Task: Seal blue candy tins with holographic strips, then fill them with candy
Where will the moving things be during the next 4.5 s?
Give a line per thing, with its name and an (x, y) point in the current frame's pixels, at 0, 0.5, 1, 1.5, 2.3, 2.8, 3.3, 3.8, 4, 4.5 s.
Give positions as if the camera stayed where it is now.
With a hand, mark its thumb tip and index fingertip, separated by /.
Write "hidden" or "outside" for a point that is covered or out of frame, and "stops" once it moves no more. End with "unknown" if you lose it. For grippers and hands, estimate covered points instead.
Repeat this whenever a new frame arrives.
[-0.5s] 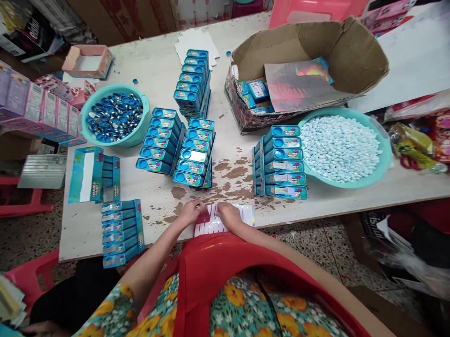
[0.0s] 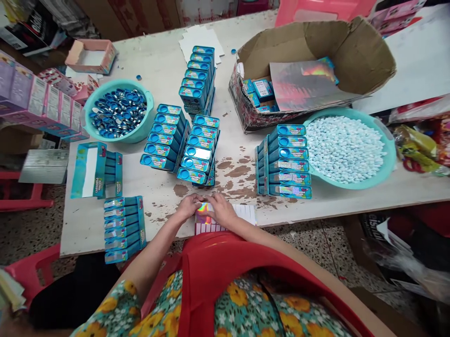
holographic strip: (204, 207) (200, 209) (241, 203) (299, 139) stops
holographic strip: hidden hidden hidden hidden hidden (198, 214) (196, 213) (265, 172) (293, 138) (295, 141)
left hand: (201, 206)/(203, 201) (199, 203)/(202, 201) (240, 198)/(240, 204) (287, 146)/(285, 144) (197, 199)/(191, 200) (197, 207)/(197, 209) (195, 203)/(197, 206) (261, 173)/(260, 172) (283, 142)/(285, 135) (277, 151)/(275, 150)
right hand: (207, 213)/(207, 199) (205, 215)/(204, 214) (246, 198)/(246, 201) (301, 146)/(302, 150) (238, 202)/(235, 200) (202, 215)/(197, 206) (202, 217)/(202, 218) (277, 171)/(277, 174) (301, 139)/(301, 143) (312, 134)/(312, 135)

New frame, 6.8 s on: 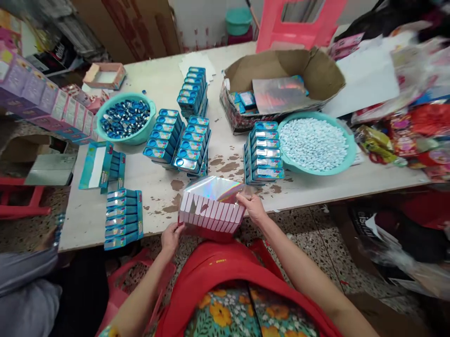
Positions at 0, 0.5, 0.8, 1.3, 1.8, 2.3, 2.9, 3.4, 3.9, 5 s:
holographic sticker sheet: (212, 206) (216, 200) (216, 197) (226, 193) (226, 192) (226, 191) (219, 200) (217, 197) (214, 198) (216, 205)
left hand: (185, 228)/(185, 230) (179, 224)/(180, 221) (232, 191)/(235, 181) (247, 189)/(246, 190) (248, 193)/(248, 191) (240, 189)/(233, 192) (211, 189)/(202, 194) (201, 183)/(197, 189) (188, 186)/(182, 192) (189, 193)/(186, 200)
right hand: (236, 196)/(234, 198) (246, 190)/(243, 192) (246, 188)/(243, 188) (261, 188)/(262, 188) (258, 193)/(257, 195) (248, 191)/(249, 190) (244, 191)/(245, 196) (212, 187)/(211, 186) (212, 185)/(213, 190) (247, 193)/(247, 192)

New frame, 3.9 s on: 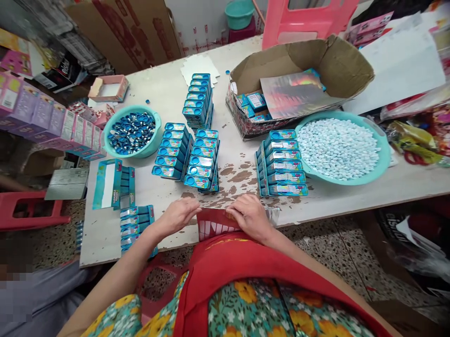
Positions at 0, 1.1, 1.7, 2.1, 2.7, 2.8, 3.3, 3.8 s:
holographic sticker sheet: (231, 221) (231, 223) (235, 216) stops
holographic strip: hidden hidden hidden (258, 205) (263, 211) (277, 206) (292, 146) (284, 134)
left hand: (202, 209)/(195, 214) (202, 212)/(199, 219) (259, 206)/(257, 210) (258, 204)/(258, 208) (259, 198)/(259, 198) (274, 201)/(276, 196) (291, 148)/(283, 152) (281, 132)/(277, 134)
right hand: (228, 209)/(229, 213) (265, 210)/(265, 209) (266, 207)/(266, 209) (265, 208)/(260, 203) (273, 216)/(274, 220) (285, 208)/(287, 212) (299, 139)/(300, 145) (292, 124)/(293, 130)

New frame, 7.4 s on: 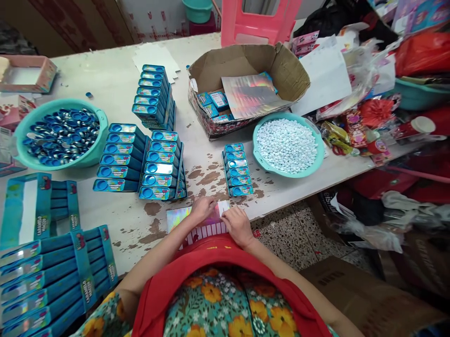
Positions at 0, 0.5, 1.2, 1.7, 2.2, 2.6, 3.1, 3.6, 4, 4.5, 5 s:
holographic strip: (221, 209) (237, 197) (243, 190) (243, 190) (243, 190) hidden hidden hidden hidden hidden hidden
holographic strip: hidden hidden hidden hidden (214, 209) (231, 193) (237, 185) (240, 177) stops
left hand: (215, 202)/(215, 205) (235, 196)/(235, 196) (218, 192)/(218, 192) (212, 205)/(212, 207) (211, 202)/(212, 205) (229, 196)/(229, 197) (235, 190)/(232, 193) (232, 180)/(232, 177) (214, 190)/(214, 191) (206, 203)/(205, 209) (205, 202)/(205, 207)
right hand: (223, 217)/(222, 217) (244, 192)/(245, 193) (251, 198)/(252, 198) (225, 210)/(227, 203) (220, 215)/(219, 216) (234, 193)/(237, 196) (239, 184)/(241, 187) (245, 176)/(250, 175) (241, 200)/(245, 198) (219, 210)/(219, 199) (216, 216)/(216, 217)

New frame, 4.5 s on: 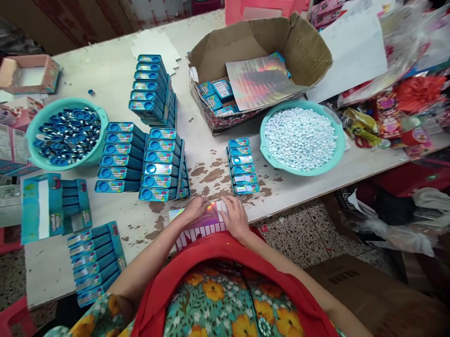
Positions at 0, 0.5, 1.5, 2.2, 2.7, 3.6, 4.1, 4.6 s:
holographic strip: hidden (209, 210) (240, 168) stops
holographic strip: hidden hidden hidden hidden (209, 213) (228, 188) (240, 158) (243, 160)
left hand: (209, 203)/(208, 209) (207, 202)/(207, 206) (232, 170)/(233, 167) (207, 205)/(208, 204) (205, 204)/(204, 209) (226, 188)/(224, 195) (232, 160)/(232, 158) (207, 197)/(208, 198)
right hand: (222, 211)/(222, 199) (218, 217)/(219, 217) (245, 167)/(249, 165) (227, 210)/(230, 207) (217, 213)/(216, 199) (232, 182)/(233, 185) (246, 156)/(249, 156) (236, 208)/(241, 206)

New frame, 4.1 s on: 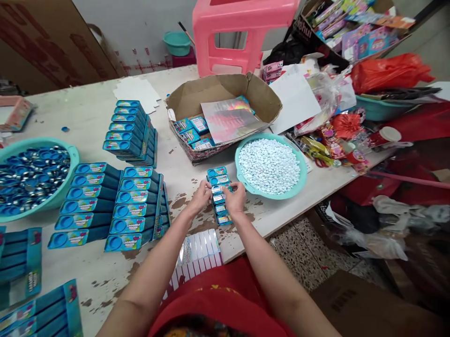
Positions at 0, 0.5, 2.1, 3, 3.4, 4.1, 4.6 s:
holographic sticker sheet: (190, 258) (186, 264) (184, 266) (184, 264) (174, 279) stops
left hand: (212, 193)/(212, 190) (189, 234)/(191, 235) unknown
right hand: (225, 188)/(228, 187) (220, 245)/(225, 240) (220, 187)/(221, 190) (213, 252)/(217, 241) (197, 254)/(195, 241) (180, 264)/(176, 249) (180, 264)/(176, 252)

